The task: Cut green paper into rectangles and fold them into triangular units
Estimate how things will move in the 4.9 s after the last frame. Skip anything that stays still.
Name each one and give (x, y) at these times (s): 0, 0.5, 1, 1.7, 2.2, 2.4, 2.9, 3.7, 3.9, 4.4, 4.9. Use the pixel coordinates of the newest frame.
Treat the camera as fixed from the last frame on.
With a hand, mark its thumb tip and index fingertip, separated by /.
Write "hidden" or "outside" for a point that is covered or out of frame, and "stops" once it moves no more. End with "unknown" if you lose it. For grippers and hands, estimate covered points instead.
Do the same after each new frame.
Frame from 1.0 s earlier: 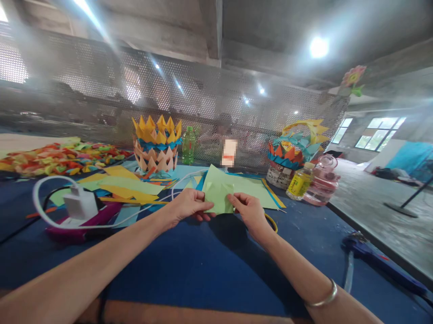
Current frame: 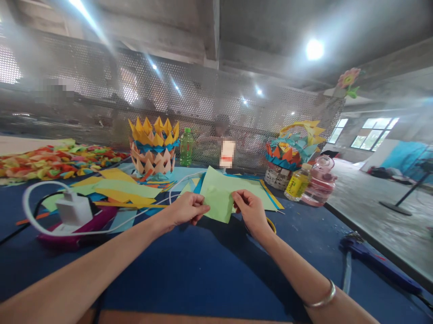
stack of small green paper rectangles: (219, 204) (215, 200) (211, 201) (211, 199) (203, 214) (203, 214) (221, 201) (216, 206) (219, 207) stops
light green paper squares: hidden hidden hidden hidden hidden hidden hidden (207, 200) (177, 189) (137, 214) (135, 214)
left hand: (215, 209)/(199, 212) (210, 201)/(206, 207) (205, 187)/(203, 191) (206, 185)/(204, 186) (210, 196)/(211, 198) (204, 187)/(204, 192) (205, 188)/(203, 190) (208, 194)/(205, 184) (177, 186)/(181, 178) (146, 201)/(148, 194) (228, 202)/(228, 195)
right hand: (231, 193)/(230, 193) (223, 197)/(228, 210) (220, 205)/(226, 213) (221, 204)/(227, 214) (215, 213)/(221, 223) (215, 212)/(222, 222) (229, 197)/(229, 194) (230, 194)/(222, 198) (234, 198)/(228, 195) (229, 210)/(223, 204) (235, 203)/(236, 197)

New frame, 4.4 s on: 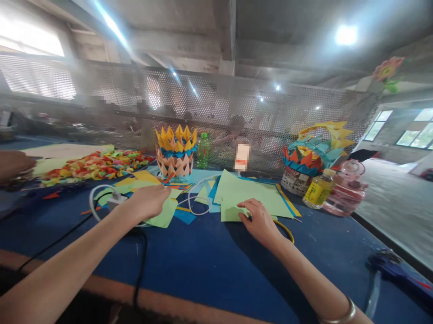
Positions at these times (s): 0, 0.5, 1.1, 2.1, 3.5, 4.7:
stack of small green paper rectangles: (232, 212) (235, 211) (236, 206) (230, 214) (228, 210) (231, 203)
left hand: (169, 201)/(171, 194) (241, 205)/(242, 198) (246, 196)/(245, 192) (233, 218)/(230, 206) (229, 215)/(228, 207) (229, 208)/(226, 205)
right hand: (242, 213)/(237, 208) (248, 207)/(249, 201) (252, 200)/(255, 194) (236, 221)/(238, 197) (234, 217)/(231, 207) (236, 207)/(232, 209)

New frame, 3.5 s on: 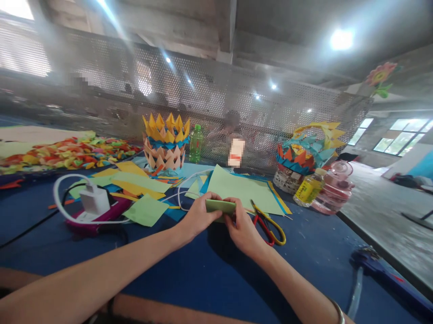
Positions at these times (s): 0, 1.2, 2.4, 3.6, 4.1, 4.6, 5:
stack of small green paper rectangles: (221, 207) (224, 199) (226, 192) (236, 186) (209, 234) (221, 267) (234, 213)
left hand: (222, 213)/(221, 204) (222, 205)/(219, 202) (250, 228)/(238, 236) unknown
right hand: (227, 215)/(224, 204) (228, 204)/(225, 206) (234, 200)/(233, 205) (238, 193)/(237, 188) (218, 253)/(215, 265) (239, 303)/(220, 309) (244, 226)/(241, 238)

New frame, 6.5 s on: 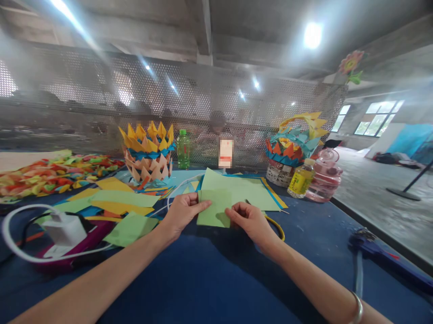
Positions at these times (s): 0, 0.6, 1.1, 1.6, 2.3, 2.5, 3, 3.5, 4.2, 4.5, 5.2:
stack of small green paper rectangles: (214, 208) (218, 203) (223, 207) (226, 206) (224, 215) (222, 221) stops
single green origami sheet: hidden hidden hidden hidden (226, 198) (222, 203) (218, 205) (223, 204) (220, 204) (220, 207) (221, 209)
left hand: (217, 203)/(213, 203) (212, 198)/(210, 204) (211, 204)/(212, 204) (213, 200)/(213, 196) (209, 202)/(210, 197) (214, 200)/(211, 197) (216, 205)/(210, 202) (222, 208)/(220, 210) (221, 209)/(216, 203) (222, 212)/(218, 205) (224, 214)/(220, 207)
right hand: (225, 210)/(232, 218) (235, 204)/(241, 210) (242, 196)/(247, 191) (238, 207)/(239, 198) (237, 202)/(244, 185) (232, 205)/(238, 187) (235, 211)/(228, 200) (231, 207)/(235, 211) (228, 209)/(235, 201) (228, 206)/(228, 210) (228, 207)/(233, 218)

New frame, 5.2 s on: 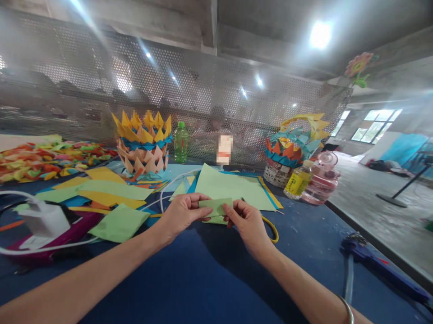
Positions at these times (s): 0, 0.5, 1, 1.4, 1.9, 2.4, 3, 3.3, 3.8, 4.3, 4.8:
left hand: (218, 212)/(214, 204) (219, 216)/(214, 207) (218, 217)/(213, 208) (217, 217)/(212, 208) (219, 219)/(212, 209) (213, 220)/(207, 205) (214, 226)/(209, 212) (214, 226)/(208, 215) (210, 224)/(208, 216) (206, 220)/(203, 214) (205, 220)/(203, 213)
right hand: (223, 205)/(227, 216) (223, 207)/(227, 218) (219, 210)/(224, 219) (214, 217)/(219, 224) (216, 214)/(221, 222) (217, 214)/(224, 226) (213, 221)/(220, 224) (216, 220)/(226, 226) (219, 218)/(226, 223) (220, 216)/(229, 222) (223, 216)/(232, 221)

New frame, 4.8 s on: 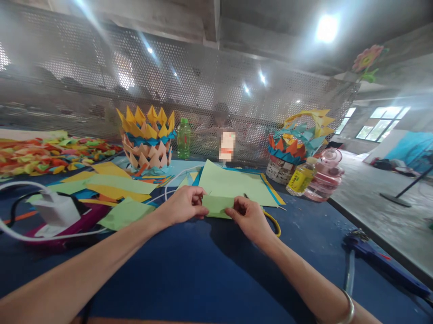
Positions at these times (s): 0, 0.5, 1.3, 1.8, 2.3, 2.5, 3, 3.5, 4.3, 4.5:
single green origami sheet: (218, 205) (219, 206) (219, 208) (211, 233) (216, 245) (216, 242) (213, 240) (214, 237) (212, 244) (213, 244)
left hand: (209, 213)/(207, 207) (214, 214)/(211, 208) (213, 215)/(215, 201) (205, 236)/(211, 214) (193, 266)/(214, 271) (193, 268)/(211, 273) (202, 258)/(213, 270) (208, 255)/(216, 263) (193, 245)/(219, 243) (201, 237)/(214, 247)
right hand: (227, 210)/(236, 215) (228, 204)/(227, 198) (218, 216)/(220, 196) (223, 231)/(217, 240) (230, 257)/(225, 267) (223, 261)/(225, 261) (226, 250)/(229, 250) stops

